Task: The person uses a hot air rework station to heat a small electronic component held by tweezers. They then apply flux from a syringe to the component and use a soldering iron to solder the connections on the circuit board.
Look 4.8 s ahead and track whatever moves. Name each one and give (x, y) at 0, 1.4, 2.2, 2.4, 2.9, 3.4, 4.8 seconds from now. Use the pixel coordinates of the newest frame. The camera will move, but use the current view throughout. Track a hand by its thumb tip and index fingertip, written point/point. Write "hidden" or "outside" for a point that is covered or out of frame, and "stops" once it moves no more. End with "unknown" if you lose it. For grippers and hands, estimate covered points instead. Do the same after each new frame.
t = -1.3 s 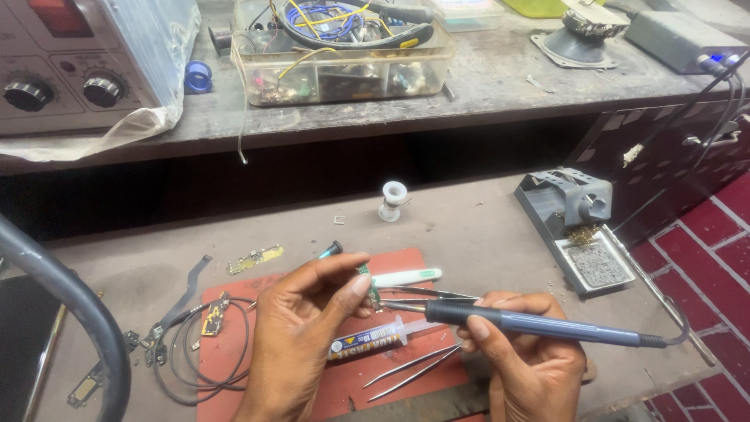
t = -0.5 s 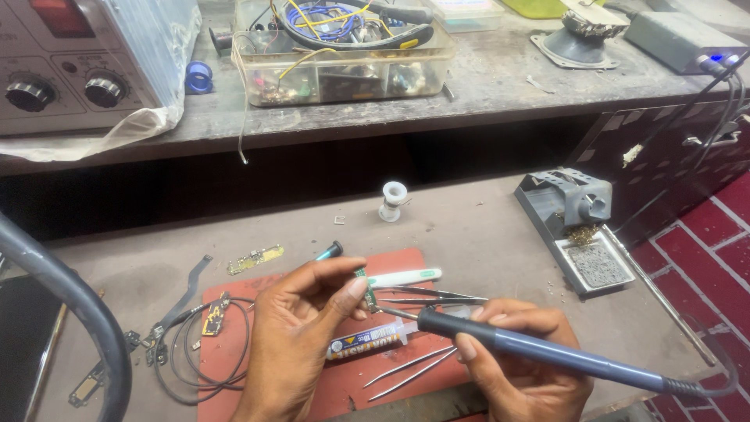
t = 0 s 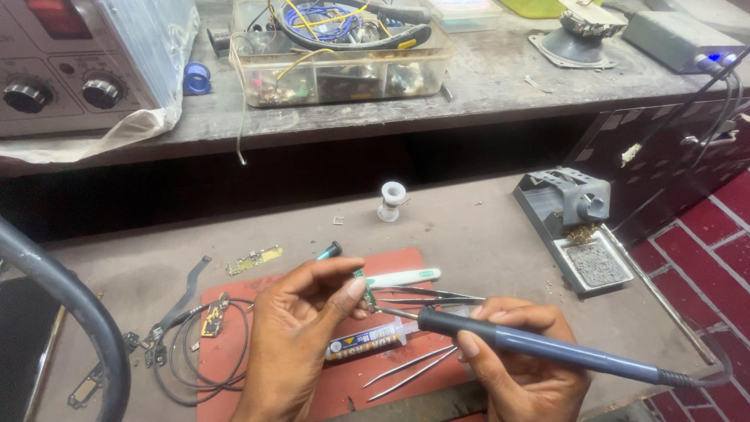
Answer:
blue soldering iron: (523, 342) (530, 345) (525, 345) (524, 346) (523, 355) (527, 359) (510, 255)
right hand: (470, 335)/(496, 322) (477, 336)/(504, 323) (472, 337)/(499, 327) (472, 336)/(496, 326) (466, 343)/(493, 329) (469, 344)/(498, 330) (469, 248)/(475, 214)

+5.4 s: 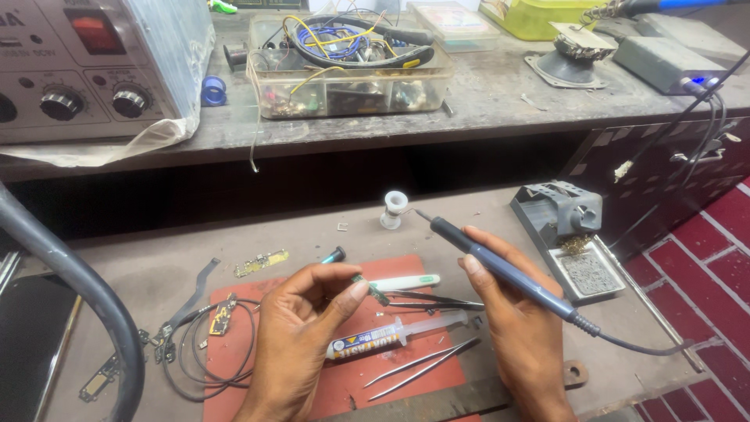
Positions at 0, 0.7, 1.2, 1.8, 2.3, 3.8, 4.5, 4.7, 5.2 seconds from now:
blue soldering iron: (503, 268) (503, 269) (513, 265) (523, 288) (514, 294) (505, 328) (508, 306) stops
small green circuit board: (374, 291) (373, 290) (368, 289) (360, 285) (361, 287) (357, 292) (358, 285) stops
left hand: (361, 289)/(363, 276) (361, 288)/(363, 277) (358, 289)/(360, 274) (352, 288)/(354, 266) (350, 286)/(357, 264) (350, 286)/(364, 267) (349, 283)/(352, 261) stops
right hand: (466, 263)/(469, 232) (466, 265)/(469, 234) (487, 261)/(480, 236) (519, 285)/(496, 270) (501, 291)/(495, 282) (480, 349)/(480, 327) (483, 302)/(482, 293) stops

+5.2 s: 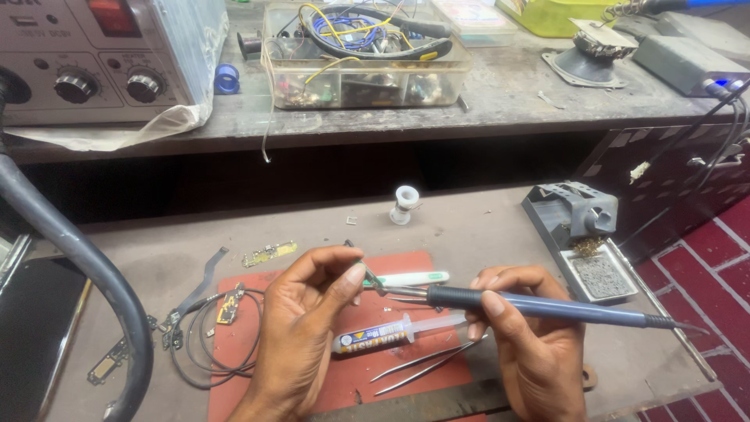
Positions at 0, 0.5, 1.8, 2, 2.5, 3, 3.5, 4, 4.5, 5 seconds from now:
blue soldering iron: (520, 305) (520, 309) (522, 307) (523, 308) (537, 307) (559, 306) (558, 298) (560, 289) (554, 264) (527, 279)
small green circuit board: (370, 278) (369, 279) (372, 280) (374, 281) (369, 283) (376, 287) (380, 278) (384, 268) (389, 258) (399, 268)
flux paste syringe: (400, 331) (400, 331) (400, 331) (400, 331) (400, 331) (400, 331) (400, 331) (398, 326) (426, 320) (445, 335)
left hand: (360, 276)/(361, 257) (357, 274)/(360, 258) (361, 274)/(364, 258) (363, 277)/(366, 261) (358, 275)/(363, 259) (370, 283)/(376, 280) (378, 313)/(389, 297) (395, 345)/(387, 318) (424, 339)/(413, 305) (426, 343)/(431, 311)
right hand: (491, 298)/(491, 290) (485, 304)/(490, 292) (487, 302)/(490, 291) (486, 301)/(491, 291) (511, 302)/(503, 288) (565, 302)/(525, 276) (557, 292)/(532, 263) (552, 283)/(536, 251) (612, 279)/(531, 222) (608, 316)/(493, 242)

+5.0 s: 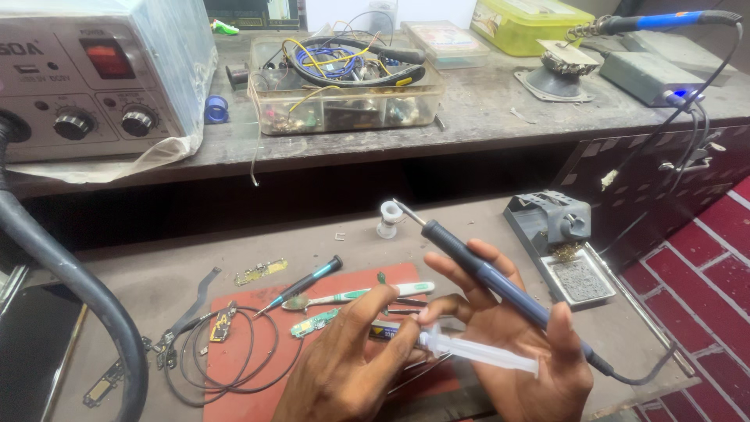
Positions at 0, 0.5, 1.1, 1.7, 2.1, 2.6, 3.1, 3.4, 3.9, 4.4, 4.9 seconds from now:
blue soldering iron: (498, 282) (497, 285) (503, 284) (536, 274) (529, 274) (526, 275) (524, 278) (521, 279) stops
small green circuit board: (382, 279) (377, 277) (369, 271) (319, 280) (335, 291) stops
flux paste syringe: (427, 340) (429, 337) (436, 335) (466, 319) (461, 324) (457, 324) (455, 325) stops
left hand: (410, 349)/(413, 318) (420, 354)/(413, 315) (414, 345)/(405, 304) (307, 279)/(305, 259) (323, 283)/(327, 260) stops
right hand: (568, 312)/(468, 250) (524, 314)/(466, 250) (540, 310)/(477, 246) (575, 305)/(519, 238) (572, 301)/(513, 241) (564, 305)/(509, 245) (564, 307)/(506, 246) (558, 307)/(501, 248) stops

